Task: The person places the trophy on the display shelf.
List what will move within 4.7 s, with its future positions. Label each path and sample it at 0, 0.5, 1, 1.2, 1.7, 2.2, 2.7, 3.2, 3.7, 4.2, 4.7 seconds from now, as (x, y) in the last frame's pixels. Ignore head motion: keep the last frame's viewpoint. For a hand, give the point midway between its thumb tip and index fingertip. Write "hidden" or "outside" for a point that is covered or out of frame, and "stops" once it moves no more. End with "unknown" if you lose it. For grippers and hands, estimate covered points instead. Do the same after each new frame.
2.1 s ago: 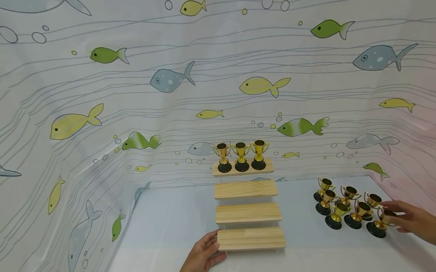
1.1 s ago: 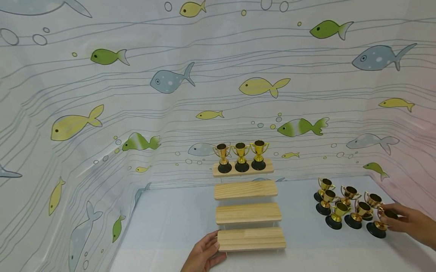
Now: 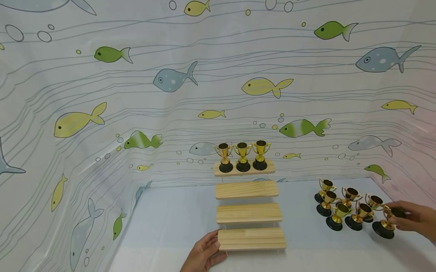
small gold trophy with black base: (390, 222) (391, 208) (373, 196) (358, 191) (322, 181) (287, 175) (260, 177) (240, 179) (230, 180) (226, 181) (225, 181)
right hand: (382, 213) (384, 200) (365, 189) (352, 184) (316, 174) (280, 169) (253, 171) (232, 172) (222, 174) (216, 176) (214, 176)

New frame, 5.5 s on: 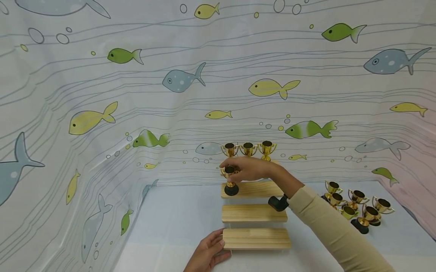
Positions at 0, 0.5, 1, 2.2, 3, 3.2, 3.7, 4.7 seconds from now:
right hand: (219, 175) (233, 173) (263, 175) (336, 194) (367, 206) (369, 208) (368, 211) (362, 210)

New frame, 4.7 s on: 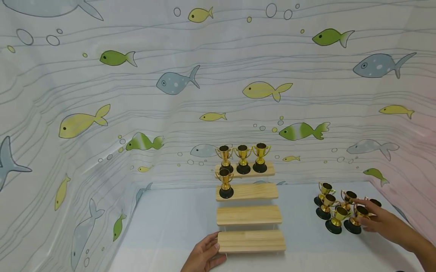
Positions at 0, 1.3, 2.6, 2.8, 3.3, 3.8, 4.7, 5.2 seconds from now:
small gold trophy with black base: (357, 219) (359, 222) (356, 197) (341, 192) (310, 182) (284, 178) (253, 180) (248, 182)
right hand: (354, 210) (355, 214) (351, 187) (337, 183) (306, 173) (278, 169) (246, 171) (240, 174)

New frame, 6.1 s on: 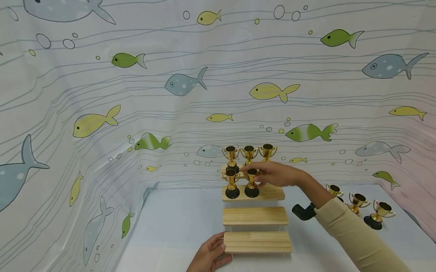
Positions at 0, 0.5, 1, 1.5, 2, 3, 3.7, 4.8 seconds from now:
small gold trophy with black base: (379, 215) (379, 215) (379, 215) (379, 215) (379, 215) (379, 215) (376, 209) (382, 188)
right hand: (244, 175) (252, 171) (279, 171) (306, 178) (347, 184) (370, 201) (372, 203) (378, 183)

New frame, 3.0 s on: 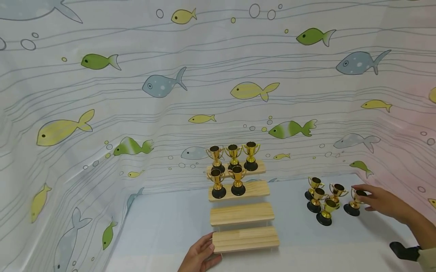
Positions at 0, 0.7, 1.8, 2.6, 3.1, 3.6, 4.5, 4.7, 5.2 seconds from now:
small gold trophy with black base: (356, 202) (354, 204) (359, 184) (321, 175) (291, 175) (273, 177) (259, 176) (257, 177) (255, 178)
right hand: (351, 194) (353, 195) (358, 176) (320, 166) (291, 167) (270, 167) (254, 167) (252, 168) (248, 170)

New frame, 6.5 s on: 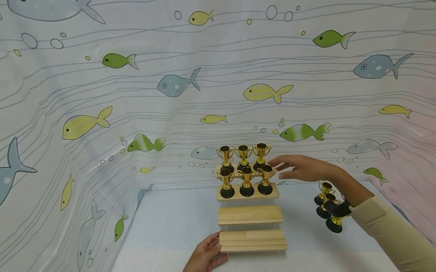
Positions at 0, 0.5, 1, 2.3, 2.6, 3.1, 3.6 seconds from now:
right hand: (270, 172) (299, 172) (330, 178) (349, 189) (349, 190) (346, 192) (343, 194)

